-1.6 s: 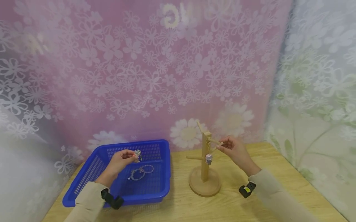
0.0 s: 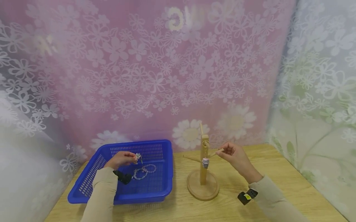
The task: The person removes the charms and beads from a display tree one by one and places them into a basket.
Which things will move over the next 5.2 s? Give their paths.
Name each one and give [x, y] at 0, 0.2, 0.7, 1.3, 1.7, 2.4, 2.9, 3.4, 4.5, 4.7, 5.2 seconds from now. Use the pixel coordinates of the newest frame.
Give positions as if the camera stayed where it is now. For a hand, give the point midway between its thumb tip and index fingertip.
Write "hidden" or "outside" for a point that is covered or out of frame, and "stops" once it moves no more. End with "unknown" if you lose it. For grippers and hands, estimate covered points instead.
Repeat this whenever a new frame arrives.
gray and orange figurine keychain: [137, 158] [136, 161] [136, 163] [133, 171] stops
left hand: [141, 159] [140, 162] [139, 161] [140, 156] [146, 153] [165, 153] [175, 158] [189, 167] [209, 165] [211, 163] [211, 162]

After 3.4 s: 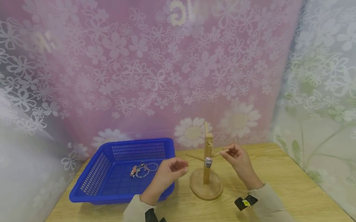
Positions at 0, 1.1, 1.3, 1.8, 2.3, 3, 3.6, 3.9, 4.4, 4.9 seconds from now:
pink and white figurine keychain: [209, 162] [209, 162] [210, 162] [210, 161] [209, 160] [214, 162] [213, 161] [211, 160] [207, 155] [203, 152]
left hand: [192, 167] [212, 165] [214, 163] [214, 161] [213, 163] [218, 166] [214, 163] [213, 162] [209, 159] [204, 155]

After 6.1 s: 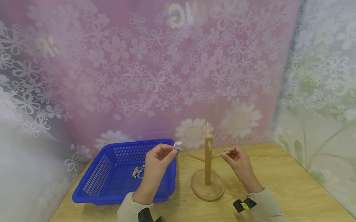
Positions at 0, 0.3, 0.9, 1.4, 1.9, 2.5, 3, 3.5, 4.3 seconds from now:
pink and white figurine keychain: [177, 147] [168, 147] [154, 147] [150, 149] [148, 149] [147, 154] [148, 172] stops
left hand: [179, 150] [170, 151] [156, 149] [151, 151] [150, 151] [149, 155] [149, 158] [150, 156] [148, 152]

